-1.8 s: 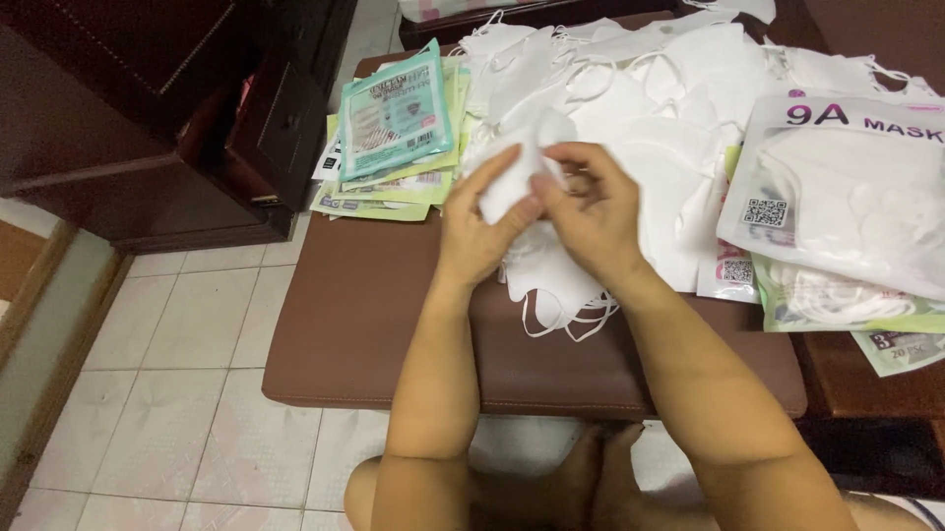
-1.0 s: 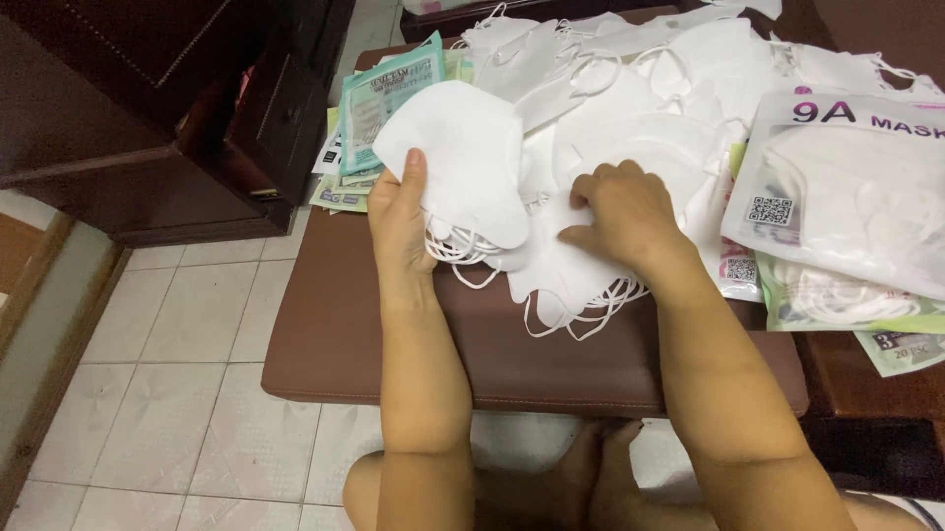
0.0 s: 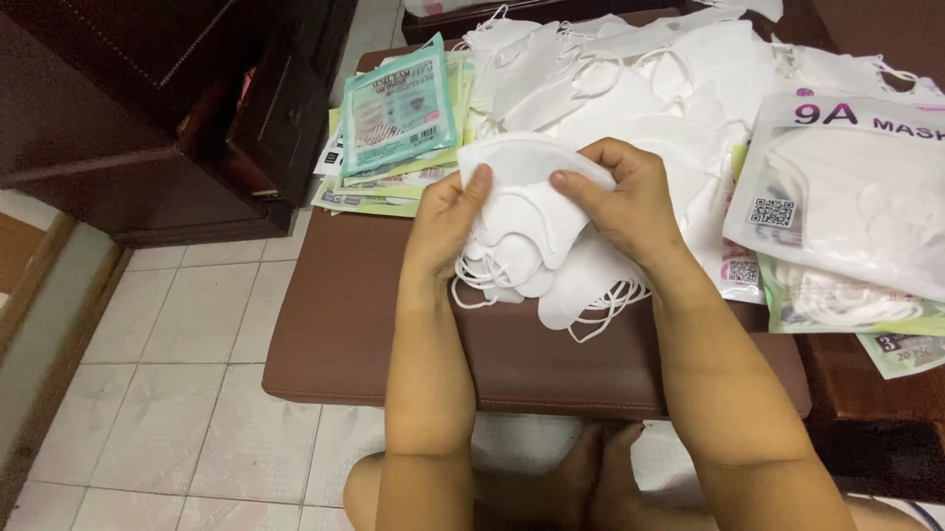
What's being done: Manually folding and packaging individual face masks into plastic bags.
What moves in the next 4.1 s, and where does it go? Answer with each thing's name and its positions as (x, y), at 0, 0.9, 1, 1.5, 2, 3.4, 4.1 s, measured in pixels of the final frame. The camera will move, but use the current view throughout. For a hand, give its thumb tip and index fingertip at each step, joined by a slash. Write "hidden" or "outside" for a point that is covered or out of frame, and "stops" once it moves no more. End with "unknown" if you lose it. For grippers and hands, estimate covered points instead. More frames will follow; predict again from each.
stack of white face masks: (511, 229) (452, 172) (453, 168) (519, 214) (493, 188) (514, 218) (454, 182)
white face mask: (588, 277) (572, 236) (580, 229) (549, 195) (498, 176) hidden hidden
white face mask: hidden hidden hidden hidden (604, 239) (527, 192) hidden
left hand: (485, 172)/(495, 186) (421, 154)/(421, 158) (427, 151)/(430, 157) (534, 187)/(528, 206) (453, 165)/(458, 164) (506, 177)/(463, 133) (435, 170)/(437, 144)
right hand: (557, 179)/(566, 174) (602, 200)/(604, 186) (610, 184)/(613, 178) (590, 161)/(585, 154) (609, 182)/(613, 157) (578, 166)/(585, 155) (624, 150)/(635, 139)

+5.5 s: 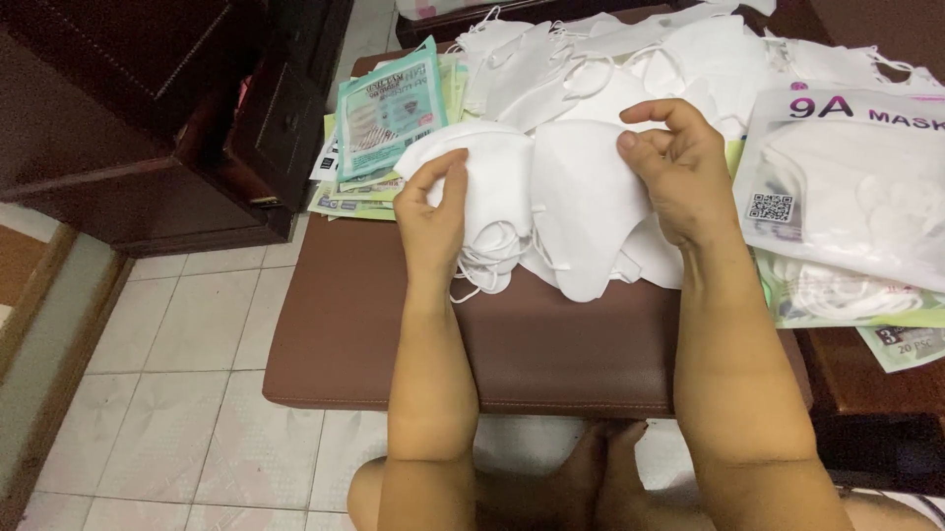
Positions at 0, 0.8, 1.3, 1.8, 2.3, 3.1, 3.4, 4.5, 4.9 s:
stack of white face masks: (480, 199) (516, 218) (514, 217) (516, 231) (512, 208) (506, 200) (506, 195) stops
white face mask: (586, 199) (519, 214) (517, 209) hidden hidden hidden hidden hidden hidden
white face mask: hidden (620, 148) (629, 119) (528, 186) (515, 175) hidden hidden hidden hidden
white face mask: hidden hidden hidden hidden hidden (610, 140) (620, 84) hidden hidden
white face mask: hidden hidden hidden hidden hidden hidden hidden (600, 138) (613, 89)
left hand: (460, 171)/(464, 158) (493, 175)/(491, 177) (487, 178)/(489, 176) (503, 173)/(506, 182) (494, 171)/(452, 135) (471, 169)/(397, 117) (469, 181)/(486, 157) (488, 184)/(500, 163) (483, 176)/(491, 159)
right hand: (625, 145)/(628, 118) (635, 166)/(659, 110) (678, 111)/(685, 100) (567, 159)/(572, 149) (610, 149)/(648, 81) (622, 142)/(645, 103) (650, 111)/(658, 101) (618, 127)/(624, 114) (651, 105)/(675, 80)

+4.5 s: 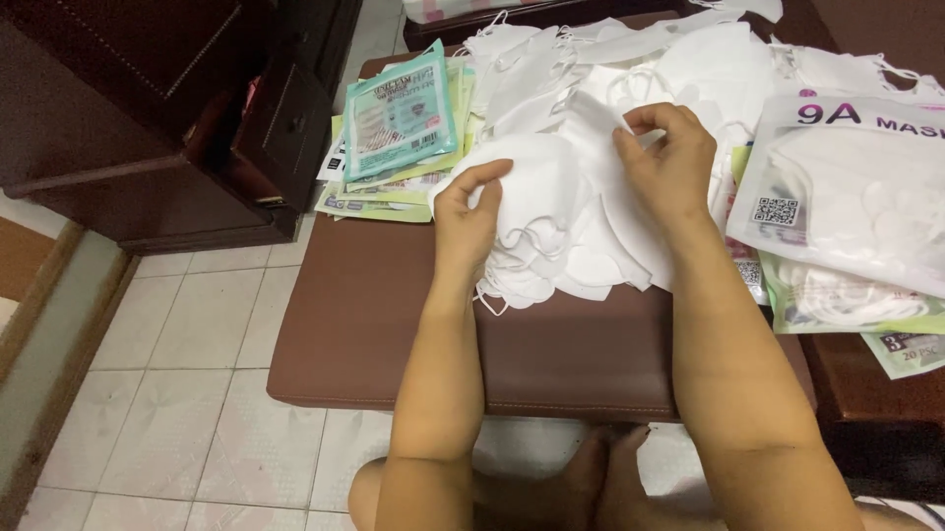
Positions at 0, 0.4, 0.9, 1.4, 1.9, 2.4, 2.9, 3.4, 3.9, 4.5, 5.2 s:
stack of white face masks: (524, 204) (519, 199) (510, 198) (506, 193) (522, 207) (524, 207) (515, 237) (517, 239) (516, 203) (471, 174) (466, 173)
white face mask: (605, 148) (619, 101) (500, 158) (492, 167) hidden hidden hidden hidden hidden hidden hidden
white face mask: hidden hidden hidden hidden (610, 172) (622, 170) (534, 145) (567, 195) (515, 165) (453, 144) (451, 140)
left hand: (495, 191)/(507, 171) (491, 183)/(499, 166) (470, 162)/(474, 166) (459, 170)/(407, 116) (487, 189)/(506, 172) (494, 188)/(508, 171) (463, 148)/(514, 162) (544, 203)/(535, 218) (490, 176)/(467, 151) (437, 180)/(436, 166) (430, 174)/(429, 141)
right hand: (624, 137)/(630, 125) (656, 116)/(680, 92) (548, 180)/(560, 172) (620, 157)/(639, 86) (632, 142)/(628, 118) (634, 129)/(639, 121) (545, 191)/(557, 198) (578, 155)/(620, 117) (574, 157)/(584, 152) (558, 234)/(559, 204) (560, 224)/(562, 208)

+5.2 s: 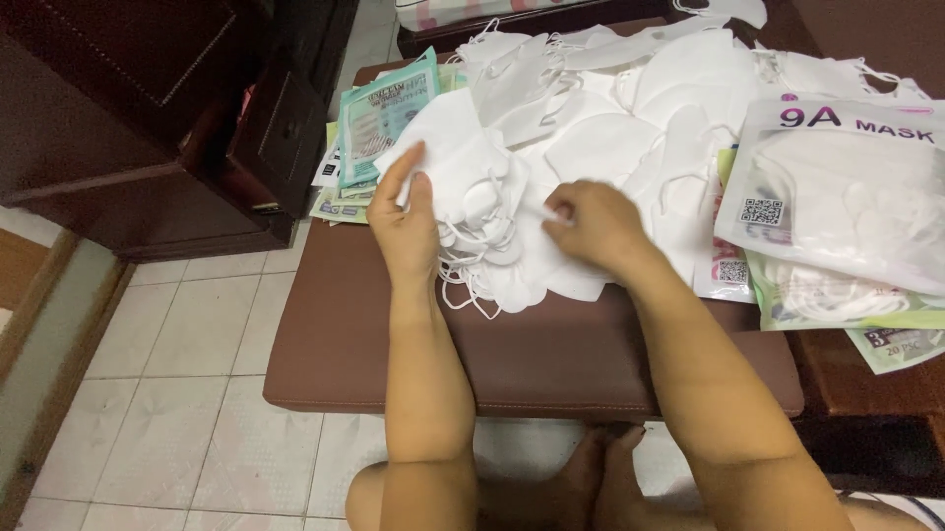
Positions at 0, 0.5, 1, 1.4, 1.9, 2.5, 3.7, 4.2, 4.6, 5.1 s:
stack of white face masks: (459, 177) (494, 200) (448, 173) (448, 167) (433, 165) (492, 187) (470, 191) (499, 222) (458, 174) (464, 183)
white face mask: (549, 243) (537, 204) (445, 163) (442, 160) hidden hidden hidden hidden hidden hidden
white face mask: hidden hidden hidden (554, 249) (574, 135) (498, 172) hidden hidden hidden hidden
white face mask: hidden hidden hidden hidden hidden hidden (572, 143) (509, 213) (458, 167) (464, 177)
left hand: (423, 179)/(421, 146) (461, 188)/(476, 182) (400, 164)/(405, 169) (395, 160)/(401, 163) (392, 166)/(394, 170) (459, 174)/(446, 170) (447, 176)/(437, 173) (484, 187)/(471, 187) (417, 163)/(406, 154) (429, 176)/(352, 137)
right hand: (554, 226)/(555, 210) (550, 200)/(565, 179) (554, 197)/(553, 183) (540, 237)/(538, 204) (603, 139)/(616, 125) (570, 161)/(586, 129) (589, 153)/(602, 146) (536, 201)/(544, 198) (555, 227)/(559, 191) (559, 217)/(563, 197)

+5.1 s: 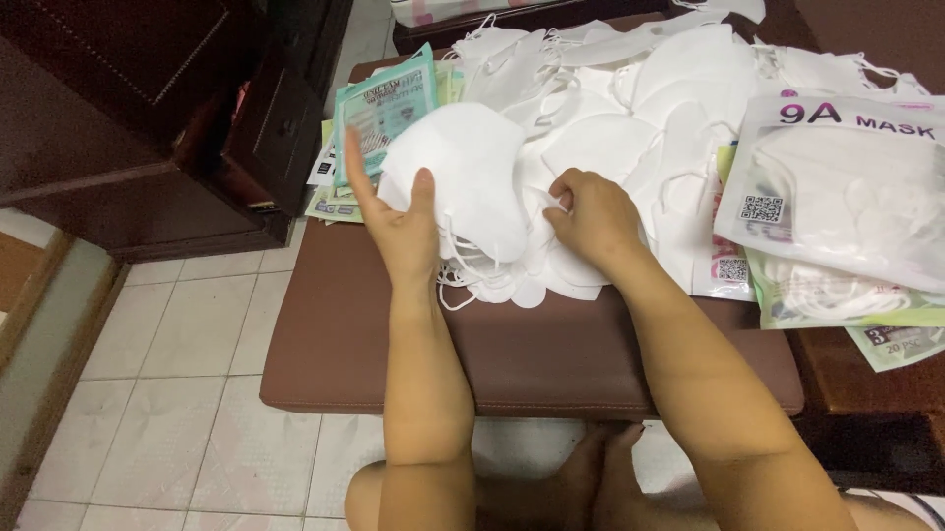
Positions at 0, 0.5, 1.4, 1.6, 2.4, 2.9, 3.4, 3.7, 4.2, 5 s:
stack of white face masks: (459, 180) (475, 197) (427, 163) (417, 162) (458, 185) (490, 198) (487, 203) (483, 226) (507, 222) (506, 220)
white face mask: (569, 236) (613, 124) (422, 152) (412, 147) hidden hidden hidden hidden hidden hidden
white face mask: hidden hidden (596, 165) (596, 157) (535, 142) (492, 181) hidden hidden hidden hidden
white face mask: hidden hidden hidden hidden hidden (604, 167) (607, 130) (536, 204) (515, 206) (512, 207)
left hand: (423, 173)/(344, 134) (440, 189)/(450, 173) (396, 173)/(387, 154) (389, 175)/(385, 154) (425, 169)/(435, 155) (456, 169)/(453, 170) (455, 177)/(455, 178) (464, 172)/(473, 180) (480, 180)/(478, 185) (481, 180)/(477, 187)
right hand: (556, 213)/(560, 193) (676, 104)/(684, 97) (535, 205)/(541, 177) (552, 185)/(558, 175) (568, 143)/(571, 150) (617, 144)/(636, 99) (651, 101)/(663, 88) (573, 161)/(575, 155) (574, 153)/(583, 141) (611, 136)/(617, 132)

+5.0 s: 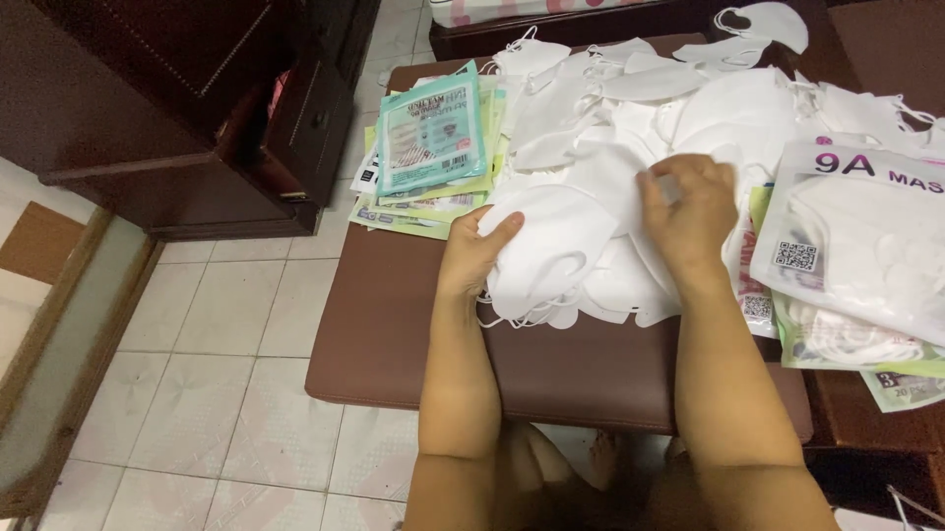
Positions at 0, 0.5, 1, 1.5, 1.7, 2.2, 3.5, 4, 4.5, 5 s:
white face mask: (620, 184) (588, 236) (549, 232) (540, 225) hidden hidden hidden hidden hidden hidden
white face mask: hidden hidden hidden hidden hidden (641, 205) (639, 220) (561, 232) (559, 232) (553, 235)
white face mask: hidden hidden hidden hidden hidden hidden hidden (634, 177) (634, 182) (641, 153)
left hand: (522, 212)/(517, 217) (521, 205)/(524, 219) (518, 205)/(517, 205) (497, 202)/(481, 176) (508, 215)/(517, 211) (520, 221)/(524, 206) (499, 201)/(518, 206) (513, 211)/(509, 214) stops
right hand: (648, 176)/(655, 173) (631, 184)/(636, 175) (639, 184)/(655, 168) (633, 202)/(667, 168) (635, 201)/(661, 175) (634, 204)/(658, 184) (658, 167)/(662, 162) (639, 191)/(659, 171) (633, 201)/(656, 182) (690, 154)/(711, 150)

